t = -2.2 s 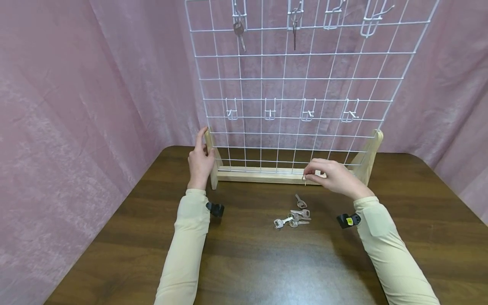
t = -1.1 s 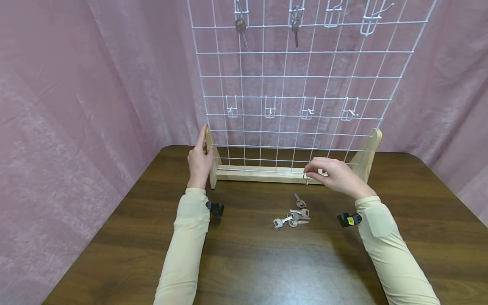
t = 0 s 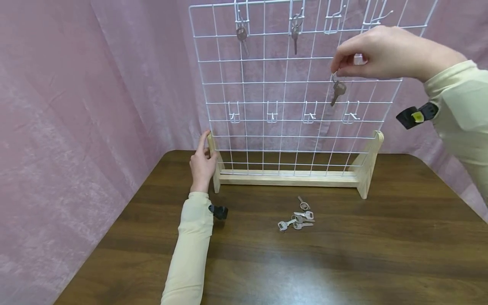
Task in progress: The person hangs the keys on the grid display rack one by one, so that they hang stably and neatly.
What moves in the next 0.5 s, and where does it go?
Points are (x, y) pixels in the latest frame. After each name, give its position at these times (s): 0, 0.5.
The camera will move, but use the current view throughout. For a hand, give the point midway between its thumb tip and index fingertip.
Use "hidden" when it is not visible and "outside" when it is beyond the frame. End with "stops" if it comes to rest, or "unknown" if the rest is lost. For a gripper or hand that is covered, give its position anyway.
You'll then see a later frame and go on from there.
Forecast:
silver key on a ring: (338, 90) (349, 34)
right hand: (337, 72) (349, 16)

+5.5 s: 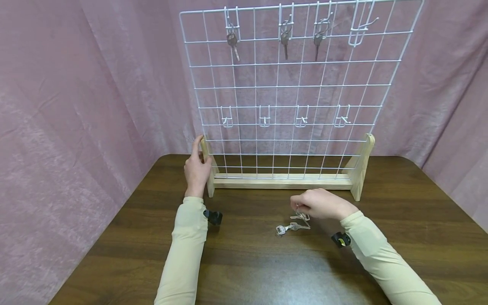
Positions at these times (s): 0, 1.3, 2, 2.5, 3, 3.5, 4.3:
large square-headed key on a ring: (303, 217) (312, 187) (320, 178) (333, 158) (341, 130) (359, 66) (376, 34)
right hand: (295, 209) (310, 177) (317, 168) (329, 148) (335, 116) (359, 46) (379, 10)

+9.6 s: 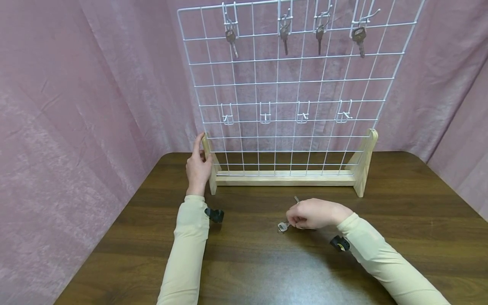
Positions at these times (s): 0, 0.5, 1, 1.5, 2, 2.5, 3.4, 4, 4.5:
round-headed silver key on a ring: (295, 225) (305, 218) (308, 213) (311, 213) (308, 211) (308, 211) (306, 212) stops
right hand: (295, 224) (301, 210) (303, 205) (304, 205) (304, 204) (304, 204) (302, 202) (304, 202) (300, 204)

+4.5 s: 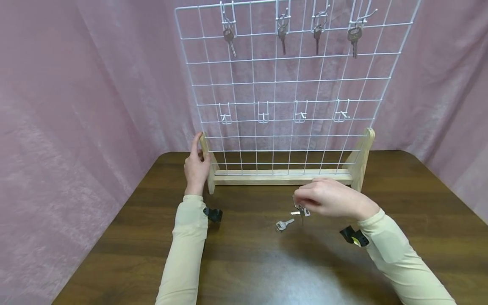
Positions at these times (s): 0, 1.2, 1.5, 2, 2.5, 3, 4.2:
round-headed silver key on a ring: (303, 213) (272, 178) (265, 173) (250, 154) (230, 136) (225, 131) (227, 129)
right hand: (298, 203) (267, 170) (259, 161) (242, 145) (222, 129) (217, 119) (223, 122)

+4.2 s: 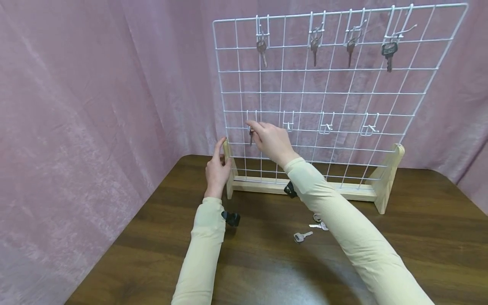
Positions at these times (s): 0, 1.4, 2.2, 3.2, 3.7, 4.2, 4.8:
small key on a ring: (317, 218) (317, 218) (317, 218) (318, 215) (319, 215) (321, 214) (316, 204)
right hand: (248, 128) (288, 191) (305, 207) (316, 219) (318, 216) (321, 211) (315, 201)

